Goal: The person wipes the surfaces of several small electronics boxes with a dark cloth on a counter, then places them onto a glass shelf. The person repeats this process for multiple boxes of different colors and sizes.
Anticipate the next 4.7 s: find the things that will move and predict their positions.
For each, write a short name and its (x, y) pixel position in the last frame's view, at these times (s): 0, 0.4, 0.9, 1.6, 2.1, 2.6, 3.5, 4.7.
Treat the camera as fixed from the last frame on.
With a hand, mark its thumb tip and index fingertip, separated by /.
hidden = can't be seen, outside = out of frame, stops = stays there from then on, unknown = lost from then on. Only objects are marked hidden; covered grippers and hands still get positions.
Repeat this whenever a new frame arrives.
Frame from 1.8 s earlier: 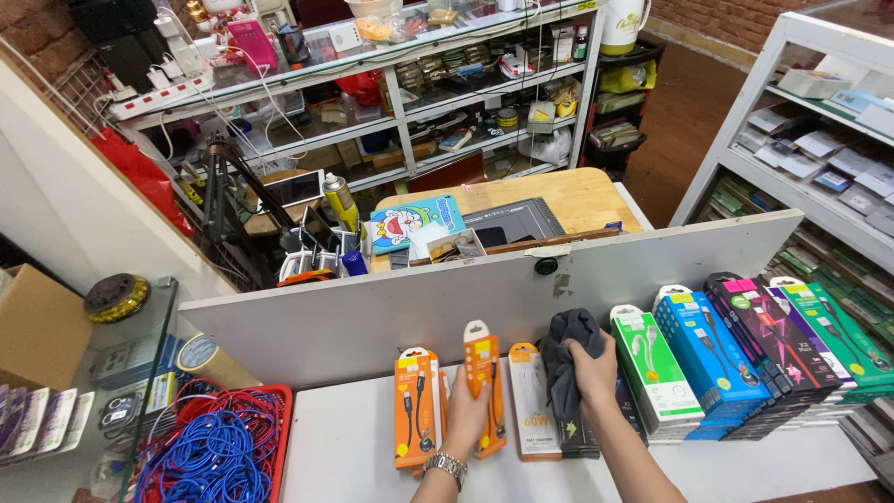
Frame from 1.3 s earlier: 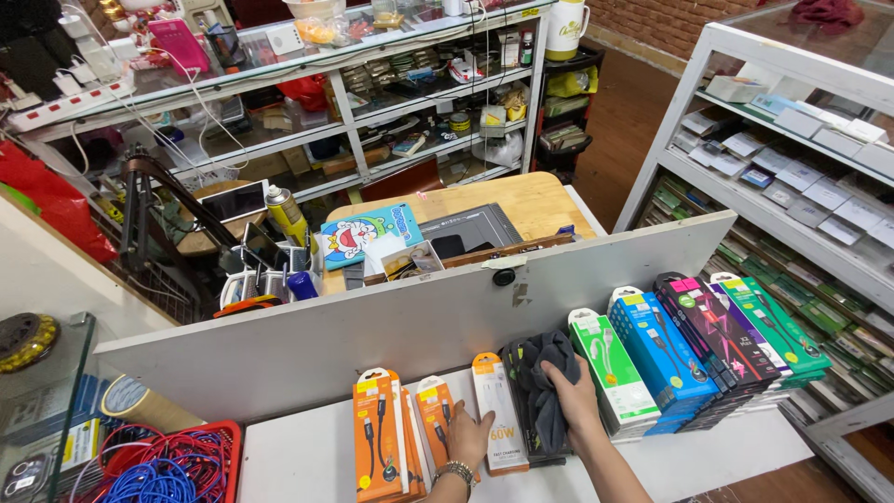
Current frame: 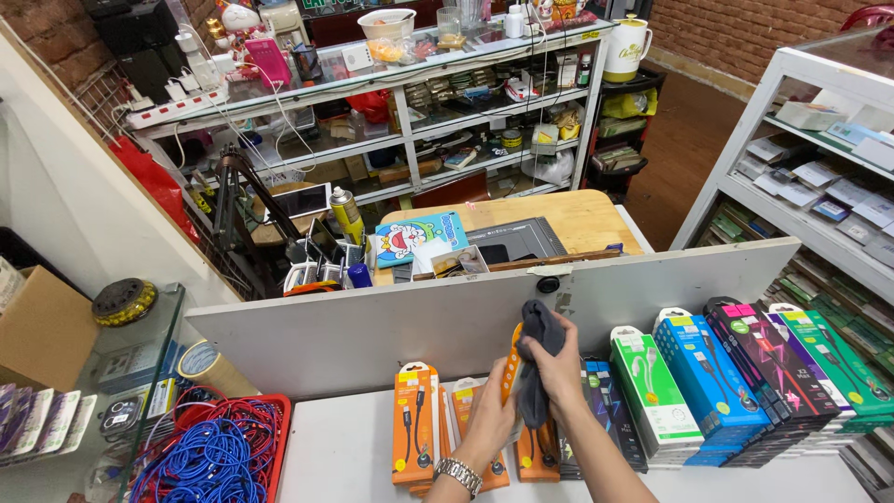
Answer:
dark grey cloth: (538, 356) (548, 345) (536, 390) (530, 375) (565, 370) (584, 391) (525, 358) (524, 375)
white and orange 60W cable box: (513, 363) (515, 373) (466, 347) (401, 383) (413, 416) (407, 412) (407, 412) hidden
orange cable box: (538, 447) (538, 447) (538, 447) (538, 447) (538, 447) (532, 422) (492, 397) (410, 390)
left hand: (515, 392)/(505, 356) (516, 386)/(508, 357) (462, 343)/(442, 327) (391, 373)/(371, 354) (445, 385)/(427, 359) (528, 416)/(511, 418) (486, 368)/(493, 363) (412, 363)/(395, 336)
right hand: (524, 339)/(550, 314) (539, 334)/(561, 314) (525, 375)/(546, 351) (523, 361)/(543, 341) (559, 355)/(582, 339) (576, 374)/(596, 357) (514, 367)/(527, 333) (518, 363)/(540, 340)

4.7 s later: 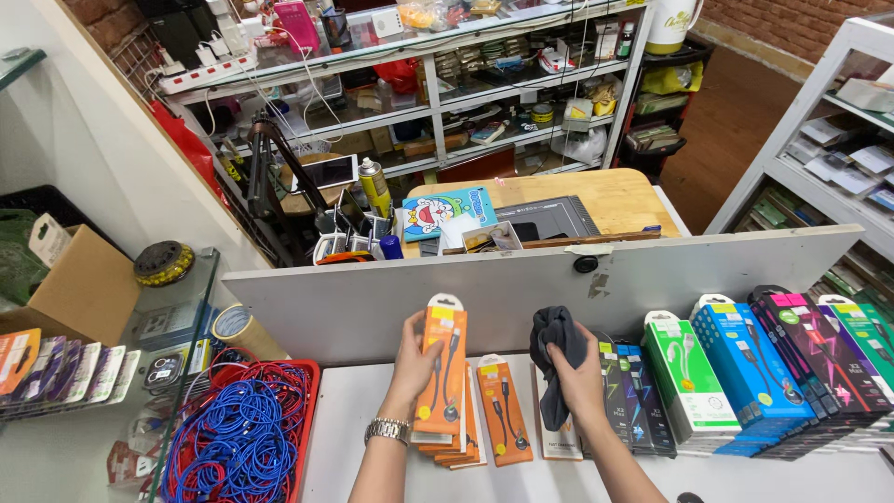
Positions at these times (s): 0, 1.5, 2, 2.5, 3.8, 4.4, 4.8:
dark grey cloth: (555, 361) (606, 369) (552, 339) (563, 363) (560, 383) (583, 375) (550, 349)
orange cable box: (503, 411) (503, 411) (503, 411) (503, 411) (502, 409) (533, 407) (524, 376)
orange cable box: (441, 369) (432, 388) (432, 388) (432, 388) hidden hidden hidden
white and orange 60W cable box: (556, 426) (547, 380) (535, 356) (519, 331) (430, 383) stops
left hand: (442, 342)/(425, 314) (548, 382)/(539, 370) (539, 380)/(528, 350) (516, 334)/(505, 309) (524, 409)/(483, 388) (535, 421)/(534, 403) (527, 398)/(519, 383)
right hand: (550, 348)/(573, 326) (604, 350)/(625, 333) (546, 339)/(570, 302) (551, 350)/(573, 323) (551, 367)/(571, 347) (572, 355)/(595, 339) (539, 343)/(564, 322)

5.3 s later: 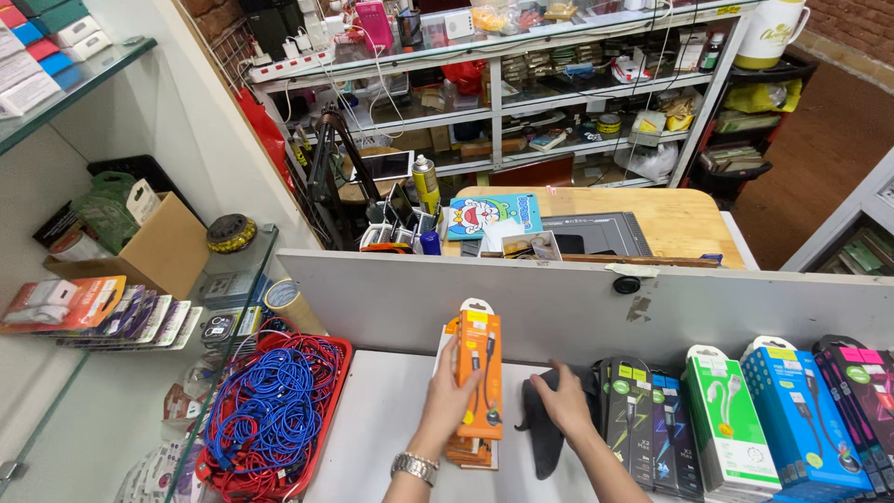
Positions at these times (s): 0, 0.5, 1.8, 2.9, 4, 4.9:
dark grey cloth: (545, 419) (562, 401) stops
orange cable box: (479, 372) (450, 374) (472, 375) (400, 452) outside outside
stack of orange cable boxes: (469, 433) (466, 421) (451, 427) stops
left hand: (478, 375)/(456, 335) (433, 353)/(445, 357) (452, 361)/(480, 371) (393, 447)/(395, 421) outside outside
right hand: (533, 378)/(555, 359) (493, 373)/(498, 381) (488, 376)/(476, 387) (426, 396)/(425, 388) outside outside

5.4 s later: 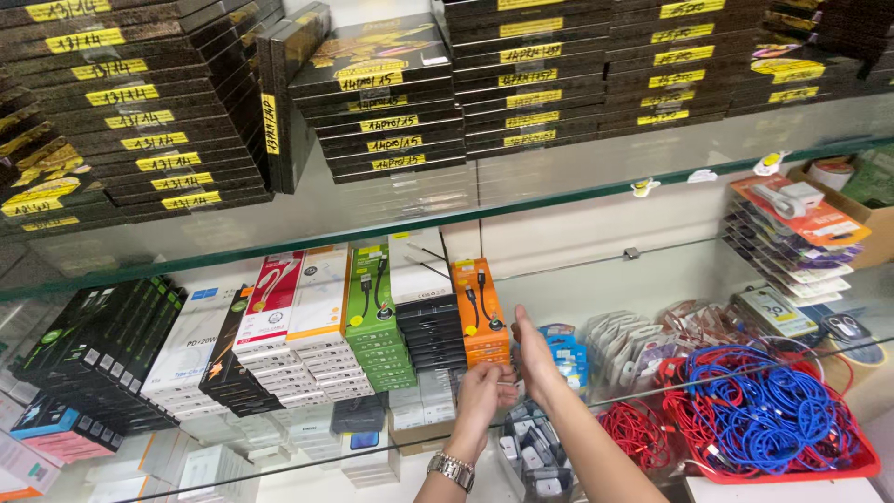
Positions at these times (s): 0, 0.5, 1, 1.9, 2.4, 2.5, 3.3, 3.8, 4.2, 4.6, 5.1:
stack of orange cable boxes: outside outside outside outside outside outside (826, 498) (577, 370) (499, 316) (476, 278) (491, 302)
left hand: (496, 366)/(510, 371) (678, 457)/(692, 466) outside outside outside outside (723, 430)/(696, 447) (516, 376)/(527, 372) (478, 347)/(499, 370) (493, 340)/(506, 355) (533, 356)/(546, 373)
right hand: (519, 313)/(505, 326) (732, 440)/(697, 425) outside outside outside outside (774, 502)/(770, 442) (575, 365)/(559, 347) (506, 311)/(496, 311) (492, 282)/(507, 267) (542, 306)/(542, 292)

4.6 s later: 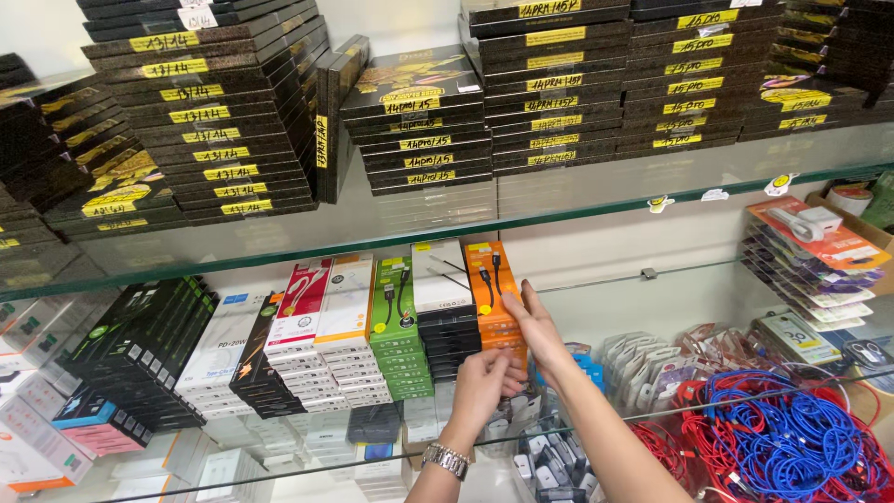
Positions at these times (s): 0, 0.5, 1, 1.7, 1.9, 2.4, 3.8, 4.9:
stack of orange cable boxes: (492, 289) (516, 325) stops
small stack of orange cable boxes: outside outside outside outside outside outside (611, 348) (511, 285)
left hand: (507, 350)/(520, 366) (546, 366)/(559, 384) (736, 483)/(748, 496) outside outside outside (559, 386)/(553, 374) (504, 334)/(505, 352)
right hand: (506, 295)/(521, 282) (555, 317)/(555, 305) (777, 465)/(760, 448) outside outside outside (630, 355)/(605, 345) (531, 297)/(533, 277)

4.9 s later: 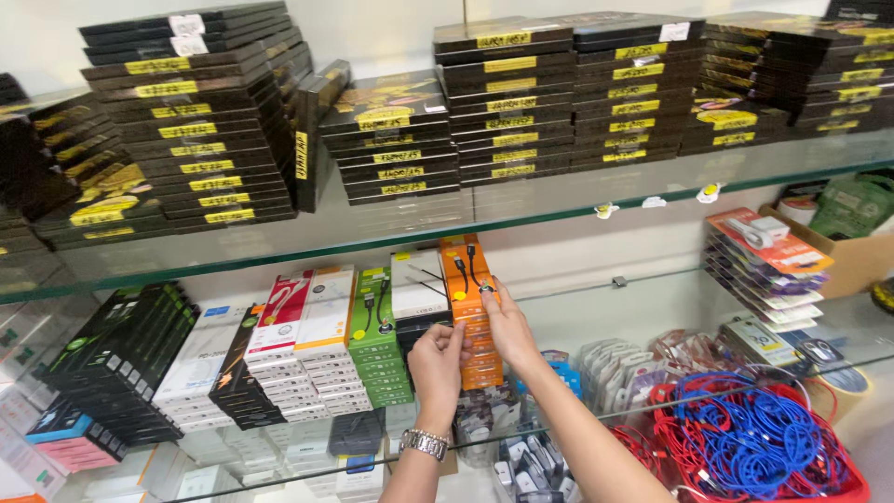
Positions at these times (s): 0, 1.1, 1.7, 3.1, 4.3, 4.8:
small stack of orange cable boxes: (468, 279) (459, 295) hidden hidden hidden hidden
left hand: (462, 325)/(464, 341) (660, 436)/(670, 458) outside outside outside outside
right hand: (488, 292)/(491, 275) (720, 452)/(702, 434) outside outside outside outside

